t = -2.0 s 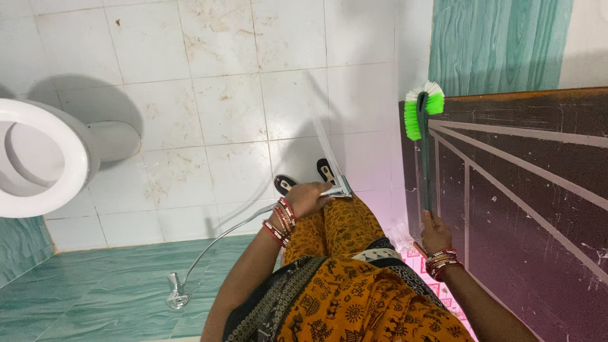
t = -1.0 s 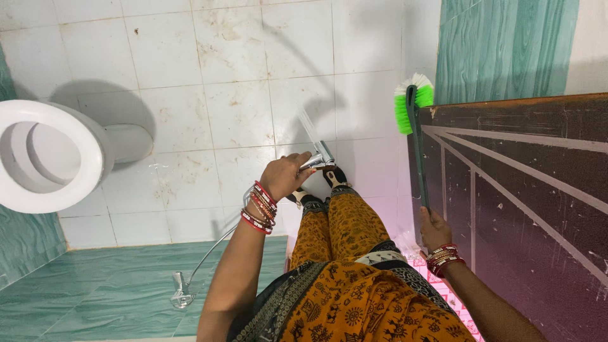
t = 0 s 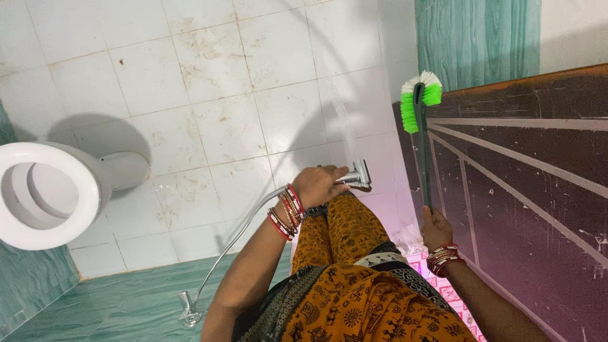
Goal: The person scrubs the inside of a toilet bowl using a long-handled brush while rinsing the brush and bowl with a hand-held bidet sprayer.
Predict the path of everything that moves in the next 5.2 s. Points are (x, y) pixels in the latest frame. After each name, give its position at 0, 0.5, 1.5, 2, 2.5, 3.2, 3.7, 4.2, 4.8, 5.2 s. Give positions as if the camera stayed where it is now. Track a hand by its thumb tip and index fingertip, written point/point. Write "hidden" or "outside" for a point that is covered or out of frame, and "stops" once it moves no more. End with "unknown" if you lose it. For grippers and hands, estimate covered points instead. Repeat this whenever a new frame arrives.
green long-handled toilet brush: (423, 143) (430, 143) (414, 138) (397, 132) (382, 119) (354, 124) (339, 136) (350, 134) (367, 140) (383, 138)
chrome bidet sprayer with hose: (356, 177) (380, 198) (318, 162) (291, 171) (283, 187) (275, 238) (259, 263) (250, 264) (301, 233) (321, 219)
left hand: (347, 188)/(347, 170) (367, 208)/(370, 193) (315, 173)/(310, 159) (289, 182)/(284, 169) (284, 199)/(278, 190) (279, 248)/(275, 241) (261, 273)/(259, 268) (255, 273)/(250, 265) (302, 244)/(299, 235) (320, 231)/(316, 219)
right hand: (424, 208)/(421, 206) (428, 208)/(425, 206) (421, 202)/(417, 205) (413, 196)/(416, 194) (410, 182)/(409, 184) (393, 176)/(396, 174) (383, 186)/(388, 180) (391, 187)/(394, 184) (402, 198)/(401, 196) (413, 199)/(412, 198)

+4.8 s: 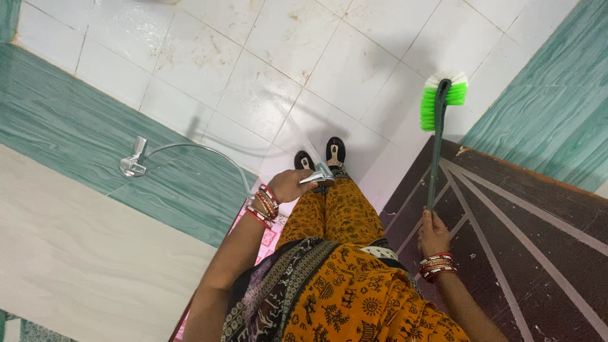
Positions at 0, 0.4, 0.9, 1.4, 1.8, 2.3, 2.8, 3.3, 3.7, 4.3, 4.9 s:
green long-handled toilet brush: (437, 144) (450, 154) (450, 156) (452, 156) (455, 155) (455, 154) (452, 153) (453, 152) (453, 153) stops
chrome bidet sprayer with hose: (319, 175) (351, 177) (347, 170) (349, 168) (350, 166) (349, 158) (344, 141) (336, 124) (341, 120) (345, 118) (348, 114)
left hand: (315, 185)/(313, 175) (344, 186)/(344, 174) (341, 182)/(345, 162) (344, 178)/(343, 163) (347, 175)/(346, 163) (346, 168)/(346, 160) (341, 151)/(339, 138) (330, 135)/(326, 121) (335, 132)/(331, 117) (340, 130)/(336, 115) (341, 127)/(339, 113)
right hand: (425, 212)/(420, 210) (431, 220)/(426, 218) (431, 221)/(426, 219) (433, 221)/(431, 219) (435, 220)/(430, 219) (435, 220)/(431, 218) (434, 217)/(429, 216) (434, 218)/(430, 217) (434, 218)/(429, 217) (432, 221)/(428, 218) (430, 222)/(427, 219)

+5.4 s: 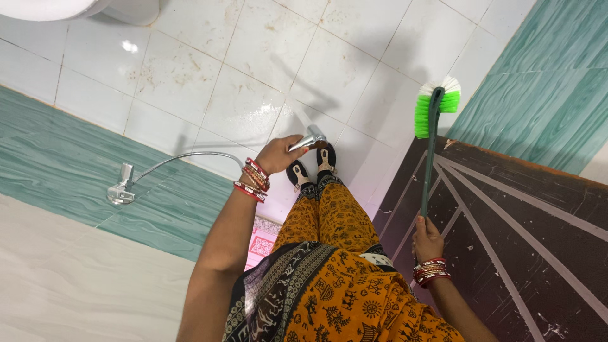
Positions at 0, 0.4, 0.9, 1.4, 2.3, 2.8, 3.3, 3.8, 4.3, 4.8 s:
green long-handled toilet brush: (431, 150) (419, 143) (395, 114) (356, 69) outside (110, 11) outside outside outside outside
chrome bidet sprayer with hose: (312, 139) (285, 154) (255, 152) (220, 123) (75, 58) outside outside outside outside outside
left hand: (307, 150)/(303, 138) (282, 165)/(280, 154) (252, 165)/(251, 153) (216, 133)/(217, 124) (74, 71)/(79, 62) (10, 10)/outside outside outside outside outside
right hand: (419, 218)/(417, 215) (411, 212)/(409, 209) (397, 193)/(397, 190) (373, 147)/(378, 144) (238, 40)/(256, 41) (162, 37)/(178, 26) outside (171, 2)/outside (170, 2)/outside (136, 0)/outside

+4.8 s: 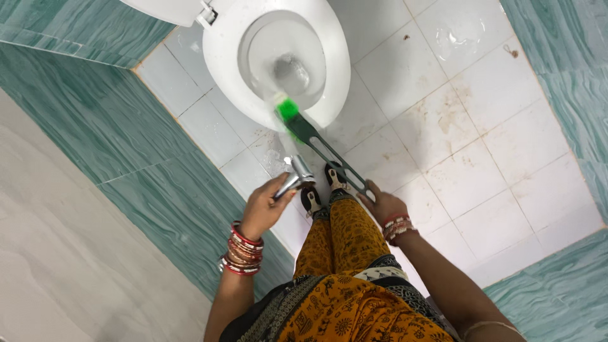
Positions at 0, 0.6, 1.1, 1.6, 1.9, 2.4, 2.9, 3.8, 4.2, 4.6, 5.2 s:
green long-handled toilet brush: (323, 148) (295, 130) (256, 104) (254, 77) (294, 30) (295, 35) (310, 36) (282, 42) (252, 99) (270, 101) (271, 67)
chrome bidet sprayer with hose: (297, 176) (258, 168) (210, 140) (209, 115) (206, 103) (235, 97) (258, 106) (204, 109) (193, 118) (203, 146) (207, 143)
left hand: (295, 195)/(290, 175) (257, 186)/(254, 166) (210, 161)/(203, 138) (207, 135)/(200, 110) (204, 126)/(200, 100) (229, 120)/(227, 94) (252, 127)/(254, 103) (205, 131)/(206, 109) (192, 140)/(198, 120) (199, 167)/(202, 147) (204, 166)/(211, 147)
right hand: (360, 193)/(369, 179) (348, 157)/(350, 139) (312, 120)/(314, 100) (299, 112)/(310, 100) (311, 92)/(326, 89) (301, 98)/(317, 95) (309, 101)/(322, 103) (291, 104)/(304, 103) (290, 133)/(302, 127) (312, 137)/(323, 126) (301, 123)/(313, 118)

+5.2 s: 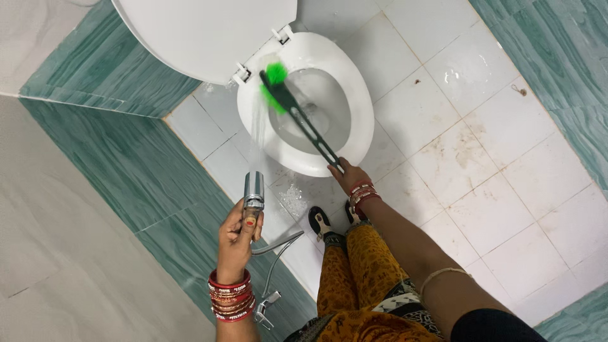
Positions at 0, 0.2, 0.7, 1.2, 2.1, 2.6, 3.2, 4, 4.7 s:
green long-handled toilet brush: (300, 118) (292, 148) (313, 154) (299, 178) (332, 198) (384, 188) (382, 186) (350, 114) (319, 87)
chrome bidet sprayer with hose: (254, 195) (251, 197) (257, 213) (267, 220) (317, 220) (353, 214) (351, 193) (375, 182) (315, 173)
left hand: (252, 217)/(256, 197) (250, 217)/(253, 197) (254, 234)/(255, 214) (262, 242)/(261, 220) (310, 238)/(311, 217) (345, 234)/(348, 212) (345, 214)/(345, 191) (360, 204)/(363, 174) (308, 192)/(304, 168)
right hand: (330, 167)/(340, 162) (334, 180)/(343, 171) (358, 193)/(366, 179) (348, 209)/(354, 190) (370, 254)/(375, 240) (410, 245)/(418, 235) (413, 237)/(420, 226) (340, 185)/(356, 176) (328, 147)/(337, 157)

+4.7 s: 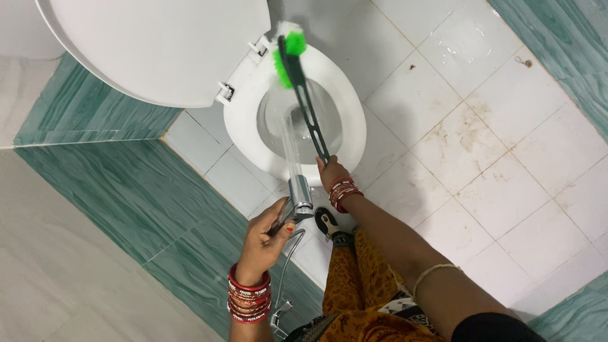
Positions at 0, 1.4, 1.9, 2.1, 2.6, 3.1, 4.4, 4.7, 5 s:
green long-handled toilet brush: (304, 97) (333, 110) (385, 185) (378, 189) (378, 194) (365, 201) (349, 175) (288, 165) (297, 121)
chrome bidet sprayer with hose: (299, 201) (284, 213) (314, 220) (331, 221) (315, 226) (309, 241) (258, 255) (251, 246) (251, 233)
left hand: (294, 223)/(289, 197) (278, 240)/(288, 213) (308, 241)/(320, 237) (322, 241)/(331, 226) (311, 247)/(319, 241) (303, 261)/(312, 256) (257, 278)/(266, 265) (251, 274)/(252, 252) (251, 255)/(248, 234)
right hand: (320, 157)/(332, 166) (346, 168)/(356, 177) (413, 239)/(429, 241) (420, 236)/(438, 237) (422, 239)/(438, 239) (401, 251)/(414, 250) (381, 213)/(394, 214) (303, 215)/(307, 213) (291, 141)/(285, 143)

